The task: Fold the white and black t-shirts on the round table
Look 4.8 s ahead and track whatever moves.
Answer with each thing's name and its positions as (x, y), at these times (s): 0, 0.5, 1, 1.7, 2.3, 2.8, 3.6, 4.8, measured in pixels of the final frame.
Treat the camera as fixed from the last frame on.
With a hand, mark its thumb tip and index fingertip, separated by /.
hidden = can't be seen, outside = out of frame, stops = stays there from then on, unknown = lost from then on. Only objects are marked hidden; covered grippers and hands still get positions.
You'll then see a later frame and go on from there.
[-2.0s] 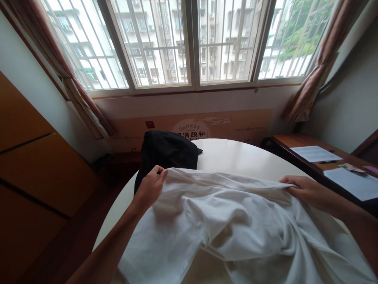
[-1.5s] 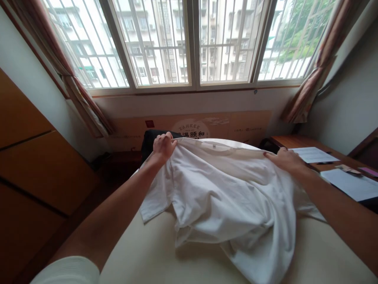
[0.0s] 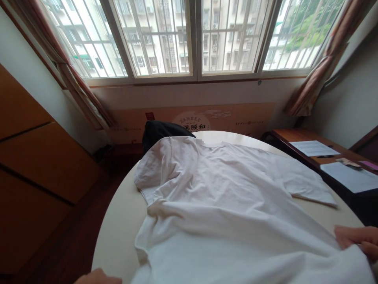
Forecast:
white t-shirt: hidden hidden (230, 214) (218, 196) (221, 194) (220, 193) (231, 194) (222, 202)

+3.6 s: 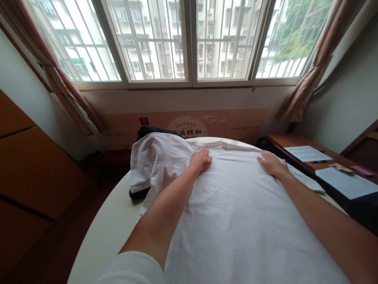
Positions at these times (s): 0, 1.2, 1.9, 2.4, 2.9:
white t-shirt: (230, 207) (222, 219) (235, 214) (237, 231) (225, 237)
left hand: (210, 157)/(209, 151) (124, 167)/(122, 160) (213, 164)/(203, 156) (203, 204)/(209, 202) outside
right hand: (259, 156)/(261, 152) (257, 156)/(263, 153) (256, 156)/(262, 153) (251, 180)/(248, 170) (246, 187)/(241, 175)

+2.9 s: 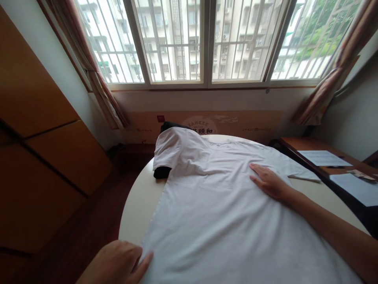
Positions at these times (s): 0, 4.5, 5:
white t-shirt: (230, 205) (235, 200) (234, 198)
left hand: (152, 252)/(132, 279) (223, 167)/(219, 154) (231, 177)/(224, 162)
right hand: (251, 176)/(248, 167) (275, 184)/(270, 172) unknown

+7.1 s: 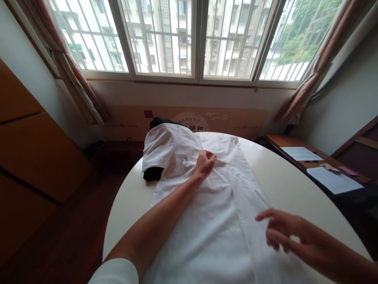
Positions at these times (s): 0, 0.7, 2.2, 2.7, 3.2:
white t-shirt: (219, 204) (220, 190) (230, 185) (227, 188) (227, 190)
left hand: (213, 157)/(213, 157) (232, 153)/(231, 145) (235, 124)/(233, 125) (227, 134)/(224, 136) (229, 144)/(221, 140)
right hand: (271, 237)/(257, 226) (235, 171)/(239, 160) (247, 172)/(248, 157) (244, 177)/(245, 160) (245, 181)/(248, 163)

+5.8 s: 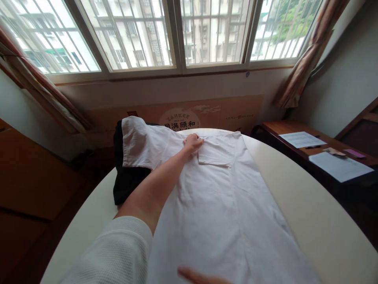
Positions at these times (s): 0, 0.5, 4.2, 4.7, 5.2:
white t-shirt: (213, 197) (215, 196) (212, 228) (207, 214) (198, 215)
left hand: (202, 141)/(199, 139) (203, 137)/(203, 135) (230, 164)/(230, 162) (194, 173)/(198, 164) (133, 148)/(126, 150)

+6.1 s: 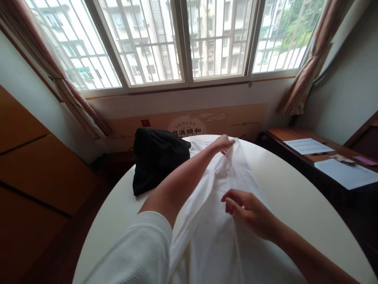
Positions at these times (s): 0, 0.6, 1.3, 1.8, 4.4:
white t-shirt: (219, 205) (226, 200) (227, 195) (227, 197) (235, 201)
left hand: (235, 143)/(232, 147) (198, 167)/(197, 159) (201, 172)/(197, 161) (200, 172)/(197, 161) (188, 241)/(196, 219)
right hand: (224, 199)/(222, 206) (242, 162)/(246, 158) (231, 143)/(235, 140) (228, 143)/(231, 141) (233, 150)/(238, 152)

